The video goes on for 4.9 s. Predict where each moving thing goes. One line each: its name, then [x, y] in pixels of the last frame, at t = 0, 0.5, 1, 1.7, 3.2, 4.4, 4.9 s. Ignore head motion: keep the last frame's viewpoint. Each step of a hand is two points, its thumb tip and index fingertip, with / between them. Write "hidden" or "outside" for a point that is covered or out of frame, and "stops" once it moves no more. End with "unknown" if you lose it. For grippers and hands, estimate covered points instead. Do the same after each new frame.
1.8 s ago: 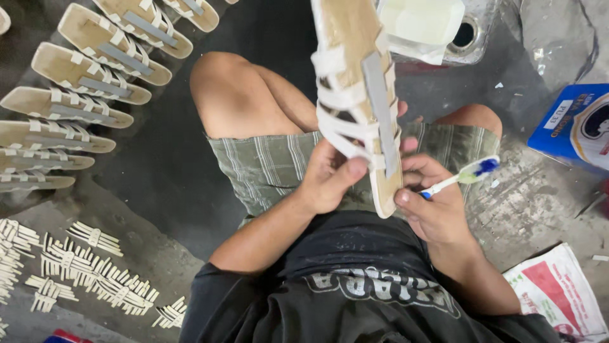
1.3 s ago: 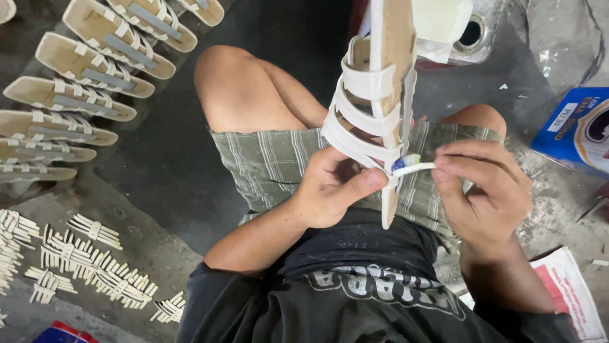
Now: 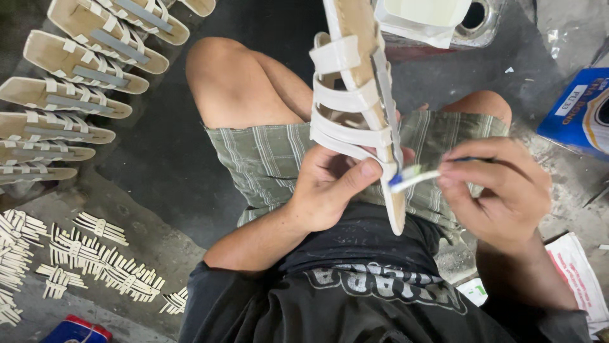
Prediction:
white strappy sandal with tan underside: [366, 100] [370, 104] [354, 103] [350, 97] [348, 86] [360, 90] [360, 98]
white and blue toothbrush: [438, 173] [444, 184] [447, 187] [443, 178] [431, 150] [431, 167] [442, 173]
left hand: [372, 168]/[387, 131] [374, 174]/[389, 152] [372, 168]/[380, 126] [376, 169]/[377, 134] [361, 138]/[370, 124] [367, 143]/[383, 119] [377, 161]/[385, 149]
right hand: [440, 173]/[453, 168] [449, 176]/[460, 171] [448, 180]/[459, 174] [446, 171]/[459, 169] [434, 154]/[441, 147] [433, 169]/[442, 161] [446, 173]/[454, 164]

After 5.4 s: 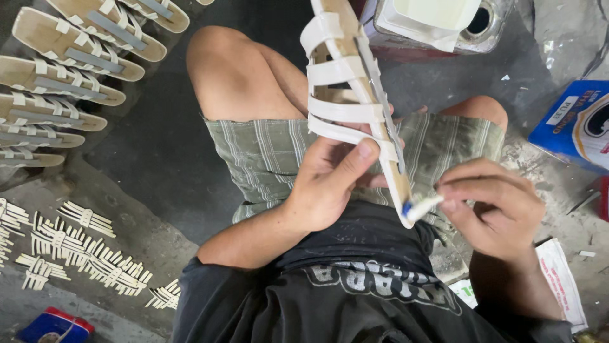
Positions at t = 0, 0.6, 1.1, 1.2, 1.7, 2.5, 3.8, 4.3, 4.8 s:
white strappy sandal with tan underside: [360, 95] [431, 90] [435, 101] [423, 104] [374, 112] [371, 109] [393, 145] [404, 166] [401, 178]
white and blue toothbrush: [440, 199] [550, 140] [570, 136] [577, 119] [485, 24] [416, 159] [414, 165] [449, 138] [451, 148]
left hand: [364, 149]/[380, 121] [410, 159]/[413, 128] [421, 144]/[417, 106] [423, 155]/[410, 106] [383, 147]/[352, 93] [362, 150]/[352, 150] [383, 172]/[382, 131] [388, 195]/[399, 139] [386, 193]/[406, 131]
right hand: [438, 197]/[447, 185] [489, 127]/[511, 129] [508, 130]/[521, 130] [531, 120]/[540, 117] [483, 25]/[486, 9] [424, 162]/[420, 151] [420, 166]/[426, 159] [451, 143]/[457, 139] [454, 148]/[464, 141]

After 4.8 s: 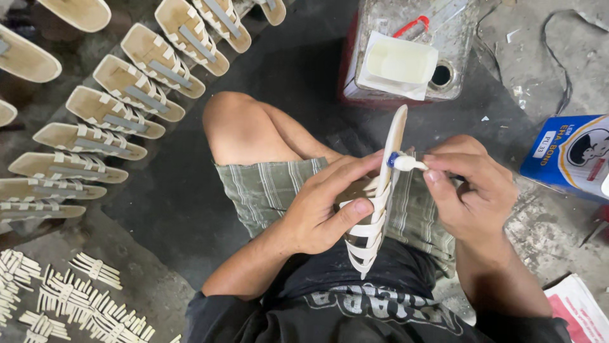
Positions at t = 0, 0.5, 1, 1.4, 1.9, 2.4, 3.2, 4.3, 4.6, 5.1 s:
white strappy sandal with tan underside: [381, 192] [373, 196] [371, 192] [372, 189] [375, 181] [354, 166] [367, 175] [365, 174] stops
white and blue toothbrush: [423, 167] [425, 182] [421, 191] [417, 191] [438, 176] [491, 81] [403, 171] [408, 194] [408, 205] [412, 206]
left hand: [369, 206]/[381, 153] [365, 199]/[373, 153] [361, 190]/[366, 143] [361, 185]/[366, 140] [341, 150]/[362, 118] [332, 149]/[349, 142] [355, 189]/[359, 182] stops
right hand: [426, 166]/[433, 159] [432, 175]/[439, 169] [427, 185]/[430, 181] [423, 188]/[430, 186] [440, 184]/[443, 174] [428, 68]/[426, 63] [406, 175]/[409, 170] [413, 192]/[415, 185] [414, 200]/[417, 193] [418, 202]/[420, 196]

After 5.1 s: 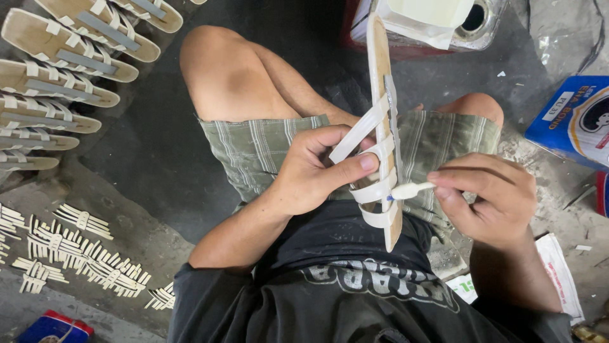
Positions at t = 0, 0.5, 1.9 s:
white strappy sandal with tan underside: [383, 143] [381, 143] [404, 148]
white and blue toothbrush: [430, 186] [431, 189] [513, 61]
left hand: [369, 162]/[373, 153] [368, 161]/[372, 155] [399, 174]/[410, 140]
right hand: [438, 181]/[441, 175] [436, 185]/[441, 178] [479, 102]/[459, 77]

